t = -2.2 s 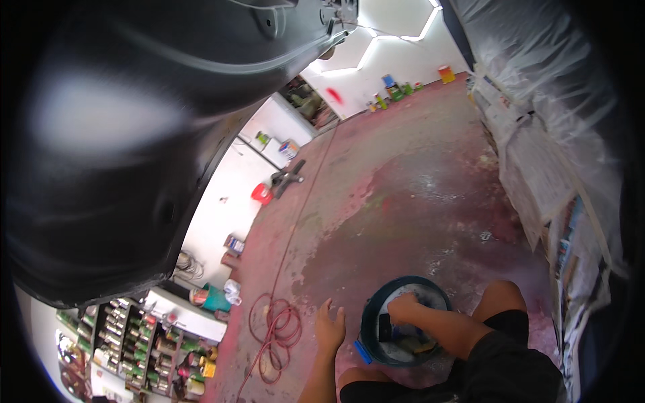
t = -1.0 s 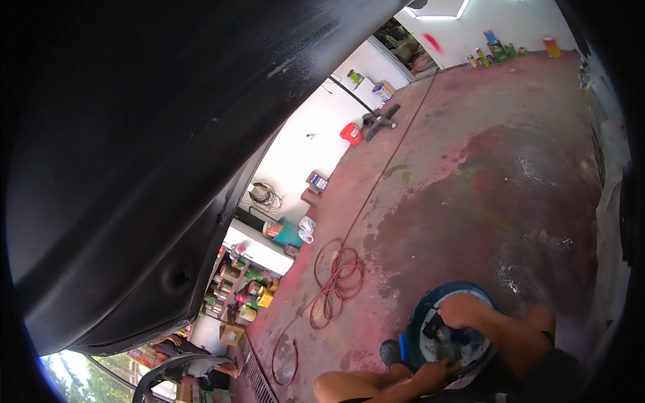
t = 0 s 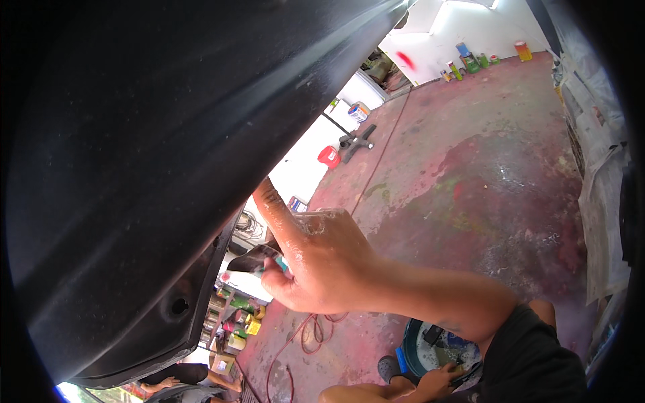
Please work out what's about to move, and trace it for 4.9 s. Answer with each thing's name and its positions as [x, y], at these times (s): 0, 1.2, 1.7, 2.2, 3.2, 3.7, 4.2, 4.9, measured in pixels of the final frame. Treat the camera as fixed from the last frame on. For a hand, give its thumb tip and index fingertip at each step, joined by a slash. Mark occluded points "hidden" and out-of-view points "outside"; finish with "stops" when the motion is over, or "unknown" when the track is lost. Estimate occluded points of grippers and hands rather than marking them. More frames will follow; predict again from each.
folded black sandpaper: [254, 262] [282, 188] [325, 132] [315, 138] [285, 153] [259, 198] [256, 222] hidden
right hand: [280, 263]/[267, 152] [246, 212]/[250, 148] [280, 142]/[280, 118] [285, 132]/[283, 110] [265, 169]/[265, 150] [226, 224]/[228, 192] [220, 248]/[195, 212] [268, 179]/[236, 171]

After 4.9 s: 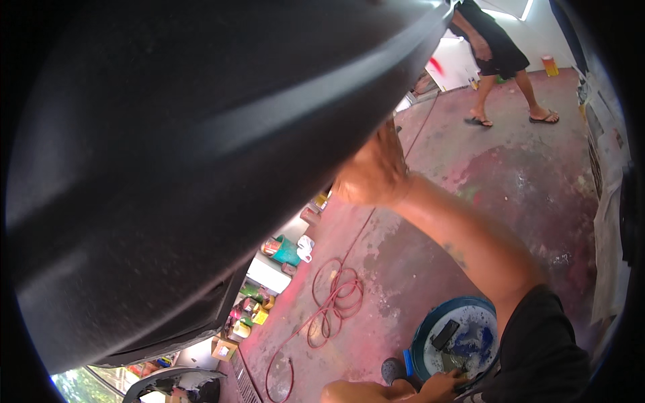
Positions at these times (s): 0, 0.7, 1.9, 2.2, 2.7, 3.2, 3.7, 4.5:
teal plastic bucket: [457, 343] [457, 343] [457, 343] [457, 343] [457, 343] [457, 343] [485, 315] [469, 326]
folded black sandpaper: hidden hidden [330, 119] [410, 128] [449, 346] [446, 340] [451, 325] [461, 299]
left hand: [458, 395]/[465, 383] [461, 393]/[472, 379] [454, 397]/[465, 380] [456, 394]/[469, 378] [452, 355]/[449, 338] [451, 346]/[449, 346] [432, 334]/[423, 327] [443, 285]/[441, 277]
right hand: [302, 169]/[274, 157] [298, 189]/[265, 189] [320, 138]/[317, 106] [408, 143]/[405, 134] [460, 347]/[459, 338] [452, 341]/[452, 331] [454, 339]/[451, 326] [459, 311]/[469, 296]

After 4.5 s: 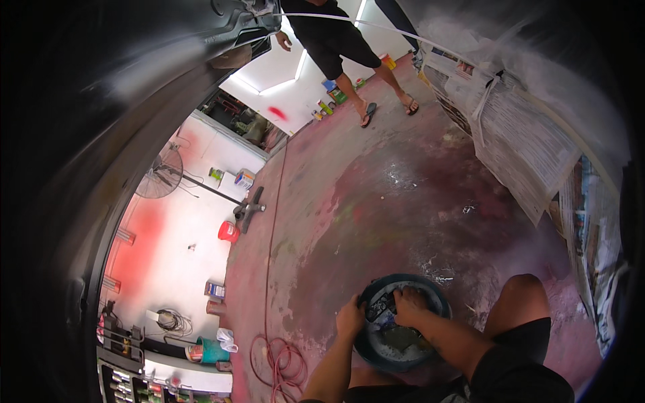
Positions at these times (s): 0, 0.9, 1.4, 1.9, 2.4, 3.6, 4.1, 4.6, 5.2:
teal plastic bucket: [402, 322] [395, 315] [388, 316] [393, 308] [394, 308] [398, 304] [401, 305] [391, 306] [386, 298]
folded black sandpaper: [391, 303] [386, 310] [412, 308] [414, 294] [415, 293] hidden hidden hidden [346, 110]
left hand: [365, 303]/[358, 298] [364, 288]/[358, 289] [364, 288]/[363, 287] [358, 291]/[358, 291] [358, 291]/[358, 291] [360, 289]/[361, 289] [361, 289]/[362, 291] [358, 289]/[357, 290] [359, 294]/[358, 295]
right hand: [397, 314]/[397, 296] [397, 314]/[391, 308] [417, 315]/[420, 308] [429, 294]/[421, 291] [425, 296]/[421, 290] [435, 288]/[425, 282] [433, 289]/[428, 284] [425, 293]/[422, 289] [338, 114]/[353, 103]

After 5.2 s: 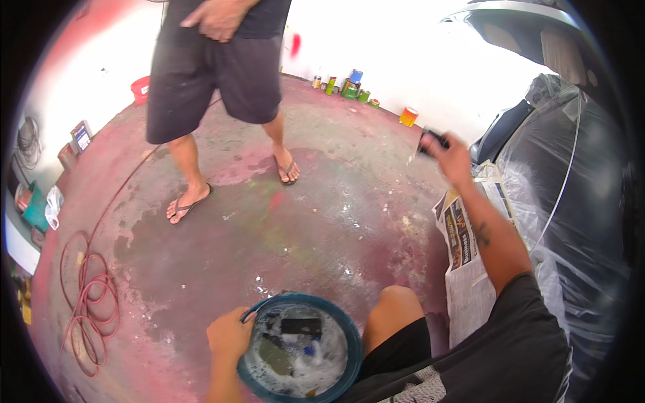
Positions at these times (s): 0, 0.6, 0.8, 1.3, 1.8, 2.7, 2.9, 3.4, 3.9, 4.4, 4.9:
teal plastic bucket: [298, 350] [299, 347] [298, 346] [298, 345] [297, 346] [293, 350] [288, 355] [278, 346] [281, 347] [266, 343] [257, 352]
folded black sandpaper: [431, 143] [495, 53] [494, 50] [490, 48] [488, 50] [302, 314] [296, 316] [285, 319] [274, 322] [497, 20] hidden
left hand: [255, 315]/[249, 313] [254, 318]/[248, 313] [252, 318]/[246, 313] [251, 320]/[245, 313] [251, 319]/[245, 313] [247, 316]/[240, 314] [252, 320]/[239, 318] [247, 316]/[233, 312] [243, 317]/[226, 311] [228, 325]/[215, 317] [222, 327]/[210, 317]
right hand: [427, 139]/[438, 145] [496, 41]/[509, 60] [493, 39]/[505, 59] [488, 38]/[498, 59] [491, 43]/[499, 65] [323, 319]/[314, 313] [288, 347]/[283, 346] [286, 339]/[280, 335] [276, 325]/[276, 325] [492, 35]/[486, 23] unknown

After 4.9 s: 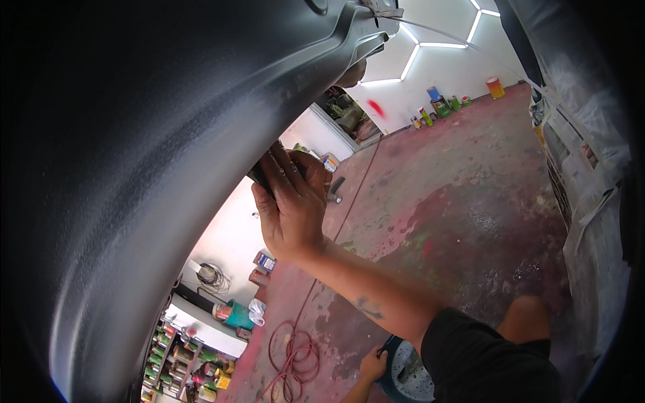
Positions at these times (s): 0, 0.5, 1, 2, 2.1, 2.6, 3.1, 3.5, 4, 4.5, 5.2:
teal plastic bucket: [413, 369] [417, 364] [418, 364] [423, 362] [422, 362] [402, 383] [420, 362] [414, 369] [421, 362] stops
folded black sandpaper: [262, 173] [325, 100] [309, 113] [325, 76] [314, 76] [230, 178] [324, 107] [233, 173] [303, 102] [318, 96] [306, 109]
right hand: [266, 168]/[272, 132] [303, 111]/[311, 79] [297, 128]/[301, 98] [324, 87]/[323, 67] [305, 97]/[307, 72] [296, 84]/[268, 80] [314, 109]/[303, 89] [238, 190]/[221, 153] [283, 139]/[280, 101] [296, 126]/[299, 93] [302, 139]/[307, 95]

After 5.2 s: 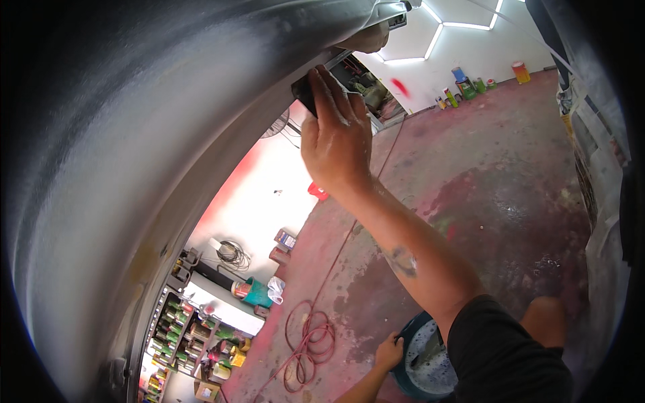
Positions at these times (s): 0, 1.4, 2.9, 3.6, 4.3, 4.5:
teal plastic bucket: [428, 356] [427, 360] [449, 336] [431, 341] [442, 338] [449, 338]
folded black sandpaper: [305, 93] hidden [144, 342] [272, 3] hidden [106, 373]
left hand: [400, 339]/[396, 335] [398, 340]/[395, 335] [402, 359]/[405, 357] [400, 354]/[401, 353] [401, 355]/[401, 353] [408, 351]/[409, 349]
right hand: [303, 124]/[306, 78] [198, 230]/[170, 183] [151, 387]/[142, 288] [339, 153]/outside outside/[240, 6] unknown

